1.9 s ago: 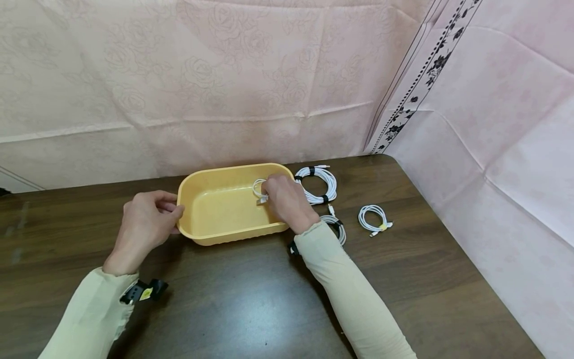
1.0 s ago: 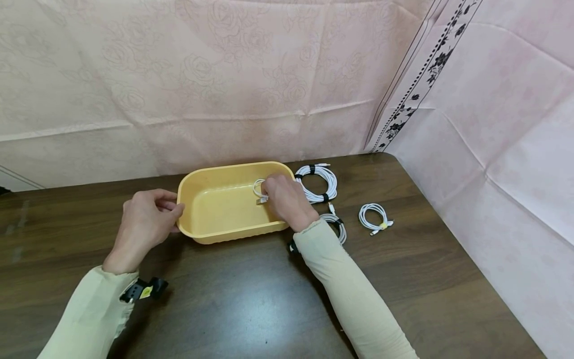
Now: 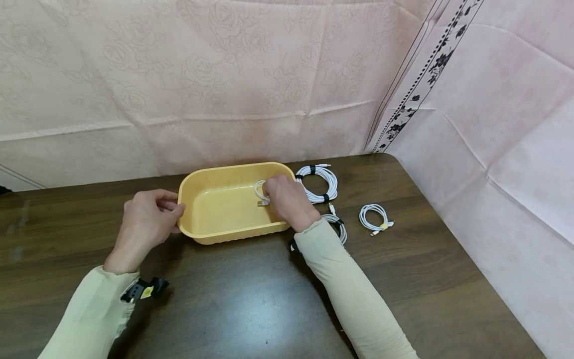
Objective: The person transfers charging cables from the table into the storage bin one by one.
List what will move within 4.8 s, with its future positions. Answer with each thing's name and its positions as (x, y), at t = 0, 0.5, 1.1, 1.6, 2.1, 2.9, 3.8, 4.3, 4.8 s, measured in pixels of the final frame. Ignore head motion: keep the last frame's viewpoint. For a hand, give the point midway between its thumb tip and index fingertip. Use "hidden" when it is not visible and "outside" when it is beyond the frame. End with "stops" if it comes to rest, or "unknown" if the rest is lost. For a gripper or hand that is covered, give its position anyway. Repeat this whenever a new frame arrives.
right hand: (275, 200) (273, 201) (266, 202) (269, 198) (277, 190) (290, 188) (298, 187) (304, 187) (312, 187)

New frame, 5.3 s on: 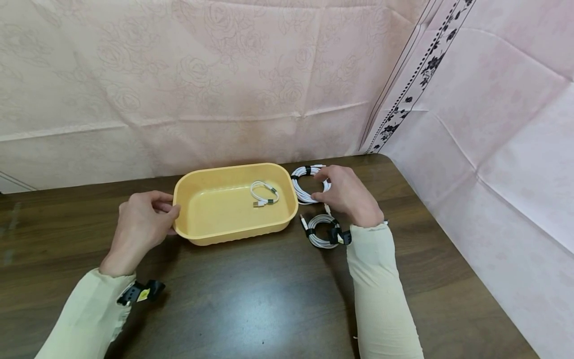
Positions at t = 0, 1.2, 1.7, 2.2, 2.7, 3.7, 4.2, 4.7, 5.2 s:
right hand: (312, 187) (325, 186) (330, 188) (334, 190) (337, 192) (346, 196) (354, 197) (362, 199) (363, 203)

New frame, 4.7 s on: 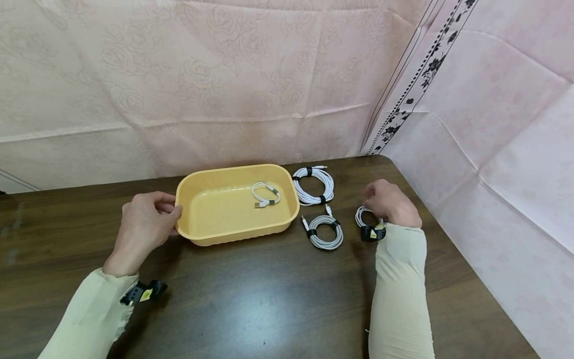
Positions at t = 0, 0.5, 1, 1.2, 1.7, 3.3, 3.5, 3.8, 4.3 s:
coiled white cable with yellow tie: (370, 219) (370, 219) (369, 219) (367, 219) (365, 220) (359, 219) stops
right hand: (363, 200) (365, 204) (364, 206) (364, 207) (361, 208) (363, 214) stops

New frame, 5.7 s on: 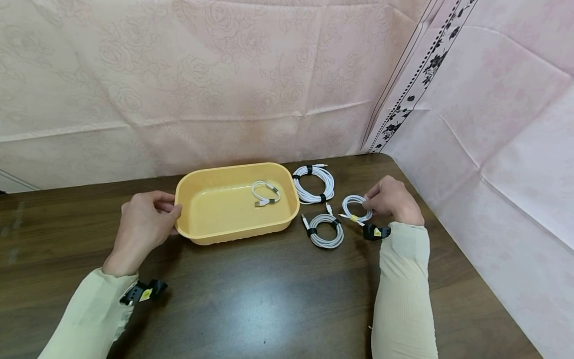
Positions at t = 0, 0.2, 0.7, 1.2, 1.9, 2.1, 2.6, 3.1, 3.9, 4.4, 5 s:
coiled white cable with yellow tie: (357, 208) (356, 207) (353, 204) (352, 201) (346, 197) (346, 195) (337, 193) (335, 188) (321, 185) (318, 184) (310, 183)
right hand: (363, 206) (362, 204) (359, 201) (359, 198) (353, 193) (351, 191) (344, 188) (341, 184) (328, 181) (325, 179) (319, 179)

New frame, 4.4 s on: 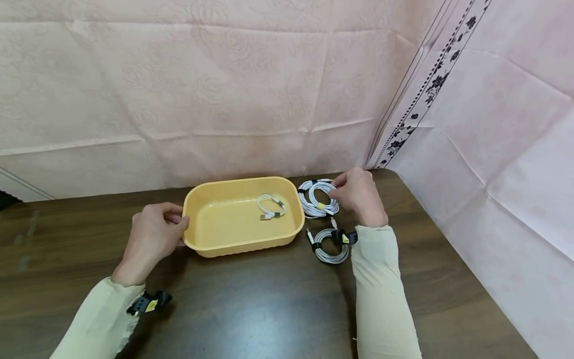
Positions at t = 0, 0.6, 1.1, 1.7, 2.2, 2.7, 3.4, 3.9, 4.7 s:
coiled white cable with yellow tie: (323, 196) (315, 196) (312, 196) (309, 195) (306, 195) (302, 195) (294, 197) (291, 198) (284, 200)
right hand: (330, 192) (324, 192) (320, 189) (317, 188) (313, 188) (309, 190) (302, 190) (299, 189) (291, 192)

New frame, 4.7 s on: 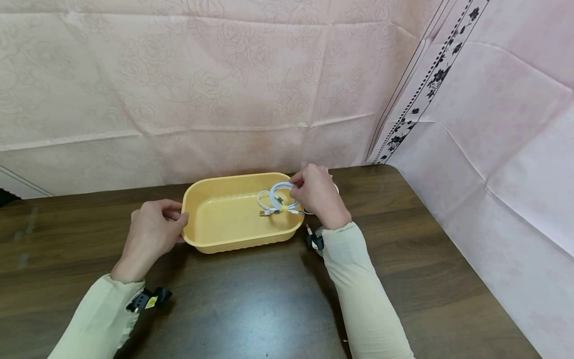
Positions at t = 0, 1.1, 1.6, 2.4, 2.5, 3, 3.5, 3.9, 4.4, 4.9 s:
coiled white cable with yellow tie: (283, 196) (277, 205) (274, 208) (274, 214) (274, 214) (272, 218) (271, 220) stops
right hand: (291, 188) (282, 197) (279, 199) (278, 204) (279, 206) (282, 209) stops

